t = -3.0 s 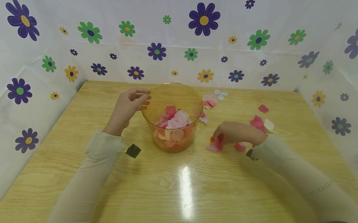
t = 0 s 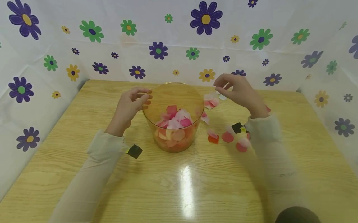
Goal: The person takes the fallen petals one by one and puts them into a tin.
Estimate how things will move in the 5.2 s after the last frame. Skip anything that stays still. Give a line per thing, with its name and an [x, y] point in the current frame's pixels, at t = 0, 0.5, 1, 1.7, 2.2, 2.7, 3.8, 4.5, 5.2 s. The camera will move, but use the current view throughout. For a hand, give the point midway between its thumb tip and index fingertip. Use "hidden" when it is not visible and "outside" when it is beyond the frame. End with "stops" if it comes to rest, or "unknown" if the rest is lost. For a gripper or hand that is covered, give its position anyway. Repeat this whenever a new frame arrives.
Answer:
light pink petal: [211, 100] [211, 100] [209, 102] [210, 106] [215, 95] [202, 95] [181, 124] stops
red-pink petal with white tip: [209, 105] [209, 105] [209, 105] [209, 105] [209, 105] [209, 105] [209, 105] [207, 107] [214, 97]
right hand: [207, 90] [205, 101] [201, 106] [204, 111] [209, 98] [195, 98] [200, 102] [198, 110] [206, 100]

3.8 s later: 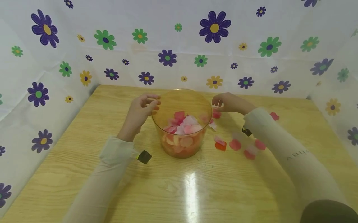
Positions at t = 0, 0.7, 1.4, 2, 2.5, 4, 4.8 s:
red-pink petal with white tip: [216, 114] [216, 113] [223, 103] [200, 99] [202, 111] [200, 121] [200, 121]
white petals: [230, 101] [230, 101] hidden hidden hidden [223, 105] [225, 107]
right hand: [207, 108] [206, 116] [214, 106] [189, 104] [189, 106] [208, 104] [215, 105]

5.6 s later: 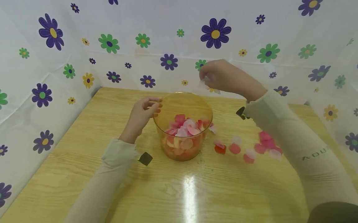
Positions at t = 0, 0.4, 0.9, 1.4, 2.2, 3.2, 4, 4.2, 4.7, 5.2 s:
white petals: [206, 81] [184, 105] [188, 126] stops
pink petal: [265, 137] [265, 137] [265, 137] [265, 137] [265, 137] [265, 137] [267, 131] [267, 131] [268, 126] [267, 126]
right hand: [196, 85] [175, 108] [177, 110] [229, 105] [254, 129] [254, 124] [251, 135] [252, 132] [254, 128] [254, 126]

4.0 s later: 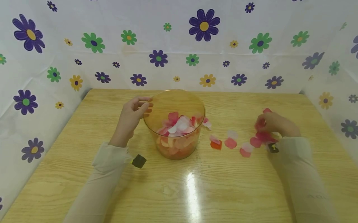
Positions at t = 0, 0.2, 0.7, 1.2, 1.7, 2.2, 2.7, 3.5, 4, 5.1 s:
pink petal: [261, 125] [261, 125] [262, 119] [262, 119] [261, 117] [260, 110] [251, 102] [183, 103] [171, 131] [171, 131]
magenta petal: [263, 136] [263, 136] [263, 136] [263, 136] [263, 136] [263, 136] [263, 136] hidden hidden [253, 125]
right hand: [246, 129] [247, 125] [248, 122] [248, 120] [246, 119] [246, 112] [236, 106] [174, 111] [180, 109] [240, 122]

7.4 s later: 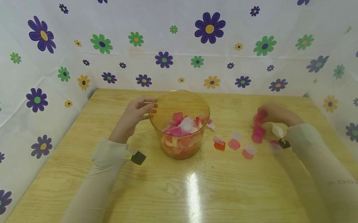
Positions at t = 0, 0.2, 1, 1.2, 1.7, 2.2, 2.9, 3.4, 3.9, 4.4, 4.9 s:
magenta petal: [260, 116] [259, 113] [200, 100] [190, 108] [183, 130] stops
right hand: [246, 118] [246, 116] [192, 106] [185, 112] [191, 108] [224, 112] [229, 122] [232, 121] [231, 121] stops

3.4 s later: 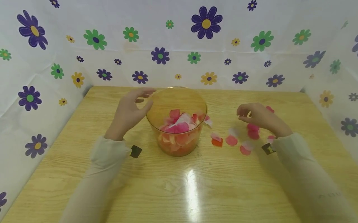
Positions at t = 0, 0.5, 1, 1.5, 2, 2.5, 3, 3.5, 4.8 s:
left hand: [152, 99] [153, 101] [144, 100] [145, 106] [145, 103] [146, 103] [143, 104] [145, 103] [145, 101]

